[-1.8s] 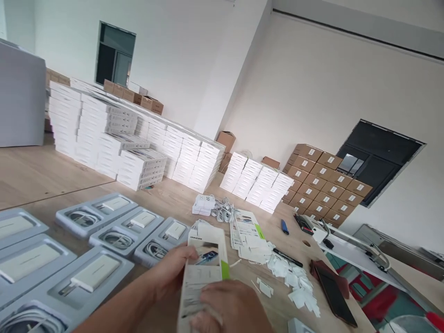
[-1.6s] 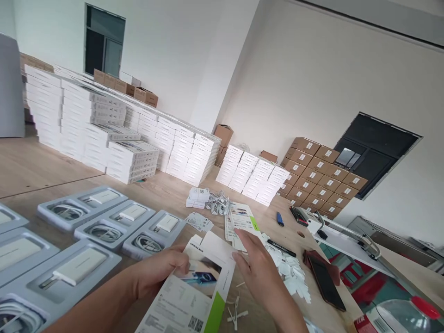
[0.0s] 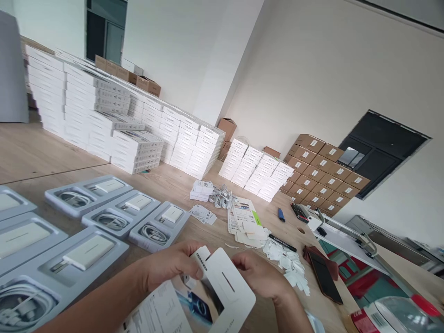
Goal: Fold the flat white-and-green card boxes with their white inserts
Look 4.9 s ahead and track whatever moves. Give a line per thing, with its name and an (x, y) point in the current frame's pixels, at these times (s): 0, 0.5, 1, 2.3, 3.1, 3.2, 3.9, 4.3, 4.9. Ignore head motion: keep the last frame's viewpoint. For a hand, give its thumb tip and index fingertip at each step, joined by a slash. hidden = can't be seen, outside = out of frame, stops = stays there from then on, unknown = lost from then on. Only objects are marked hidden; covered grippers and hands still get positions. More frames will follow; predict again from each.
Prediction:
white-and-green card box: (194, 298) (186, 297) (186, 304) (190, 313) (190, 313) (190, 313) (194, 299) (196, 293) (191, 291)
small white hang tab: hidden (259, 266) (257, 265) (217, 271) (216, 266) (213, 262) (221, 250) (214, 249) (212, 247)
thin white backing strip: hidden hidden hidden hidden (235, 256) (248, 263) hidden hidden hidden
left hand: (202, 277)/(217, 265) (204, 267)/(217, 241) (206, 267)/(210, 265) (216, 269)/(207, 283) (210, 261)/(197, 273) (208, 259)/(197, 270) (211, 252)/(212, 249) (208, 253)/(214, 247) (203, 249)/(209, 243)
right hand: (227, 273)/(226, 280) (283, 261)/(276, 261) (264, 272)/(263, 264) (218, 261)/(213, 271) (248, 252)/(242, 261) (255, 260)/(253, 269) (232, 248)/(227, 251) (231, 248)/(222, 249) (228, 251)/(217, 255)

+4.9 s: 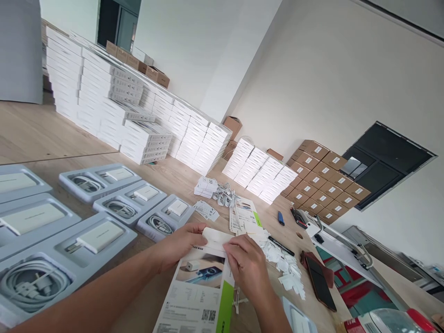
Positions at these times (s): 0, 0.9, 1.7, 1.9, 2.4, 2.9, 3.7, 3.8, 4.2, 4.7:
white-and-green card box: (199, 282) (201, 284) (202, 276) (203, 272) (206, 272) (217, 256) (214, 269) (212, 272) (209, 277) (211, 281)
left hand: (209, 244)/(215, 238) (219, 252)/(221, 244) (212, 228)/(228, 230) (204, 221)/(244, 257) (212, 244)/(233, 259) (217, 230)/(222, 233) (213, 223)/(215, 214) (214, 228)/(218, 219) (219, 235)/(224, 230) (221, 243)/(225, 240)
right hand: (233, 248)/(222, 251) (228, 254)/(229, 238) (241, 243)/(243, 240) (245, 236)/(244, 232) (239, 239)/(244, 251) (234, 239)/(224, 236) (249, 231)/(239, 231) (255, 228)/(242, 229) (242, 239)/(240, 238) (244, 236)/(239, 232)

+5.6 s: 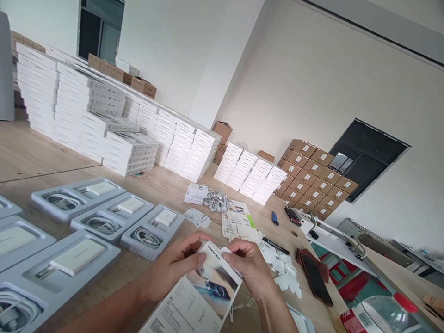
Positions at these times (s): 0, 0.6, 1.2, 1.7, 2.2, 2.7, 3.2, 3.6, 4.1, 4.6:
white-and-green card box: (198, 294) (196, 283) (209, 307) (208, 291) (207, 278) (207, 231) (214, 227) (218, 230) (219, 233) (220, 242)
small white hang tab: hidden hidden hidden hidden (211, 246) (183, 217) (187, 212) (188, 219) (186, 230) (190, 240)
small white printed leaflet: hidden (197, 219) (197, 219) (191, 220) (233, 212) (245, 238) hidden hidden hidden hidden
white insert tray with charger and cable: (302, 321) (302, 321) (302, 321) (302, 321) (302, 321) (302, 321) (302, 321) outside outside (268, 240)
left hand: (207, 253)/(212, 245) (198, 235)/(201, 228) (206, 317)/(217, 299) (193, 327)/(214, 318) (198, 262)/(204, 251) (189, 227)/(192, 225) (194, 228)/(197, 224) (198, 238)/(200, 227) (199, 245)/(204, 232) (207, 255)/(207, 238)
right hand: (224, 254)/(227, 255) (230, 248)/(227, 241) (213, 231)/(211, 232) (198, 228)/(194, 227) (237, 212)/(235, 215) (257, 238)/(245, 234) (287, 260)/(277, 246) outside/(289, 294) outside/(291, 286) (266, 241)/(276, 221)

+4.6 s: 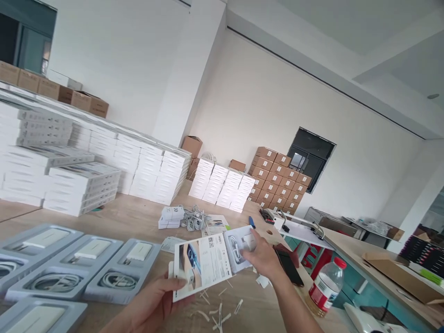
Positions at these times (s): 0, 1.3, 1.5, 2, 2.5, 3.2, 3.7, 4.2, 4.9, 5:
white-and-green card box: (203, 264) (196, 278) (193, 280) (183, 293) (189, 297) (192, 298) (187, 301) (181, 300) (199, 263) (203, 253)
small white hang tab: (171, 270) hidden hidden hidden hidden hidden hidden hidden (174, 296) (174, 291)
left hand: (191, 281)/(189, 263) (185, 260)/(176, 235) (183, 258)/(177, 238) (181, 263)/(186, 250) (187, 271)/(194, 260) (185, 271)/(189, 251) (184, 272)/(189, 255) (178, 261)/(180, 253) (180, 255)/(178, 236) (185, 266)/(185, 238)
right hand: (244, 250)/(251, 229) (216, 248)/(218, 227) (214, 246)/(210, 236) (206, 254)/(205, 250) (209, 258)/(208, 259) (203, 268)/(205, 267) (201, 272)/(204, 271) (209, 267)/(199, 258) (222, 241)/(218, 232) (228, 236)/(224, 228)

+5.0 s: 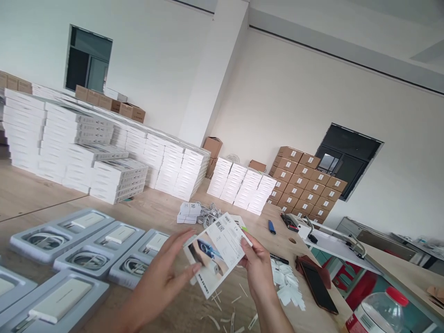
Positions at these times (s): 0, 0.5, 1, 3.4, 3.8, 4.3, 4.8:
white-and-green card box: (215, 253) (214, 255) (214, 256) (117, 157) stops
white-and-green card box: (238, 222) (238, 222) (238, 222) (238, 222) (229, 233) (189, 267) (211, 308)
small white hang tab: (185, 287) (189, 266) (191, 271) hidden hidden hidden hidden
left hand: (197, 263)/(198, 234) (195, 259)/(207, 255) (196, 264)/(207, 262) (194, 261)/(193, 250) (199, 273)/(201, 274) (185, 244)/(200, 248) (199, 294)/(209, 275)
right hand: (243, 238)/(240, 228) (242, 239)/(239, 231) (238, 243)/(237, 237) (194, 285)/(183, 283) (226, 247)/(228, 245) (205, 292)/(201, 296) (231, 276)/(225, 254)

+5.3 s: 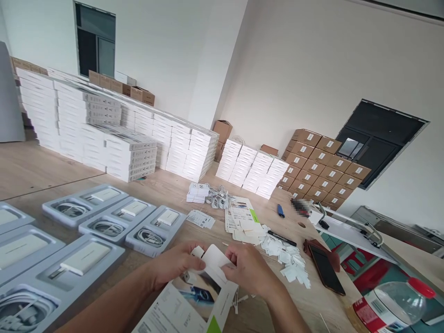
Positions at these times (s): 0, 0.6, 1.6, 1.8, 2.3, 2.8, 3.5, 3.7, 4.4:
white-and-green card box: (193, 296) (190, 301) (188, 303) (190, 304) (190, 306) (189, 306) (186, 312) stops
small white hang tab: hidden hidden hidden hidden (270, 245) (271, 250) (209, 259) (208, 263) (207, 274)
left hand: (207, 265)/(210, 256) (203, 270)/(209, 257) (206, 266)/(214, 252) (206, 267)/(214, 255) (207, 267)/(214, 257) (206, 268)/(215, 257) (211, 250)/(211, 263) (212, 255)/(205, 272) (212, 265)/(198, 278)
right hand: (228, 267)/(228, 267) (220, 273)/(218, 277) (279, 255)/(274, 243) (277, 252)/(274, 240) (272, 250)/(269, 242) (270, 241)/(270, 247) (220, 257)/(214, 262) (221, 255)/(214, 250) (218, 262)/(215, 263)

